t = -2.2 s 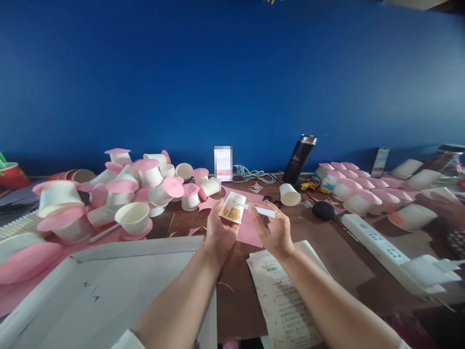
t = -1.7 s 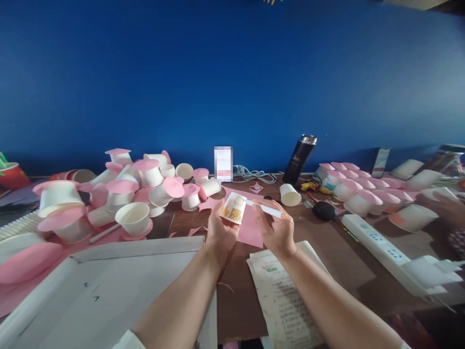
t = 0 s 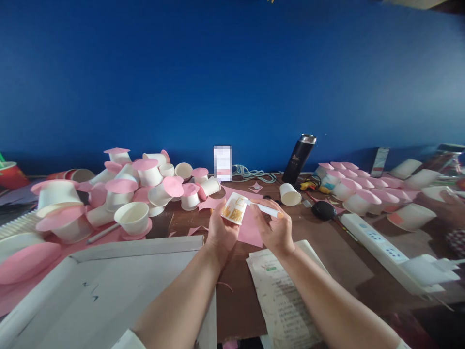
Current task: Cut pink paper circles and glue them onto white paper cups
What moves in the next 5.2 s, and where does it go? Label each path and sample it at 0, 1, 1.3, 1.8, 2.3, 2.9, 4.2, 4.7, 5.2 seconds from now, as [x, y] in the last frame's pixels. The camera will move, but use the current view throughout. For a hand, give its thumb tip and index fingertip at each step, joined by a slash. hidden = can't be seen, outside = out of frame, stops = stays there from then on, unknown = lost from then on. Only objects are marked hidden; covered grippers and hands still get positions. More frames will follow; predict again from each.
white paper cup with yellow drawings: [235, 208] [235, 209] [237, 209] [236, 209] [233, 209] [236, 207] [243, 203] stops
white marker pen with orange end: [267, 209] [267, 210] [267, 210] [266, 210] [266, 210] [278, 204] [276, 199] [283, 203] [280, 203]
left hand: [227, 200]/[228, 199] [226, 200]/[228, 198] [230, 201]/[230, 199] [228, 200]/[228, 199] [225, 199]/[225, 199] [226, 197]/[234, 197] [235, 202]/[241, 197] [233, 202]/[235, 197] [236, 203]/[239, 198]
right hand: [255, 208]/[251, 201] [255, 209]/[250, 203] [255, 209]/[250, 202] [253, 209]/[249, 202] [254, 209]/[250, 202] [268, 193]/[267, 192] [268, 195]/[270, 186] [267, 200]/[262, 195] [266, 200]/[260, 196]

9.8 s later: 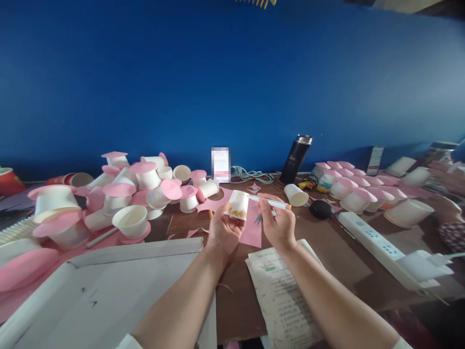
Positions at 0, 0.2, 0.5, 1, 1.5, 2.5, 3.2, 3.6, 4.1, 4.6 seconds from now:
white marker pen with orange end: [276, 204] [276, 203] [276, 203] [276, 204] [275, 204] [276, 205] [264, 210] [267, 208] [271, 207] [267, 209]
right hand: [262, 200]/[257, 197] [262, 201]/[257, 197] [262, 201]/[258, 197] [262, 201]/[257, 197] [261, 202]/[255, 198] [261, 202]/[256, 201] [252, 209]/[247, 204] [255, 207]/[250, 202] [258, 205]/[253, 201] [254, 207]/[250, 202]

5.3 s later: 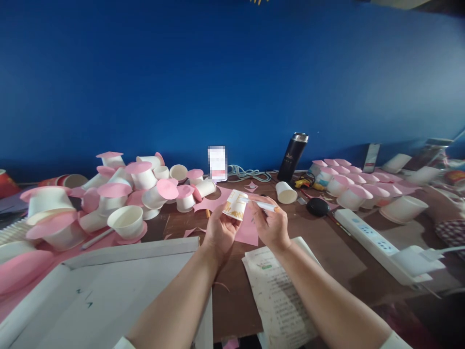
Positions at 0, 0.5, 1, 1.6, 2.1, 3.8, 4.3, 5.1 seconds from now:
white paper cup with yellow drawings: [235, 206] [235, 205] [232, 203] [235, 205] [234, 205] [236, 199] [236, 202] [245, 194]
white marker pen with orange end: [265, 206] [266, 206] [266, 204] [267, 204] [266, 205] [256, 197] [271, 210] [275, 211]
left hand: [227, 203]/[229, 196] [226, 201]/[229, 197] [224, 201]/[225, 200] [225, 200]/[228, 197] [225, 201]/[227, 197] [237, 204]/[238, 193] [221, 199]/[232, 197] [244, 210]/[244, 207]
right hand: [253, 204]/[248, 198] [253, 203]/[248, 198] [254, 203]/[249, 198] [256, 202]/[251, 197] [253, 205]/[248, 202] [258, 190]/[255, 192] [244, 203]/[242, 195] [249, 201]/[245, 194]

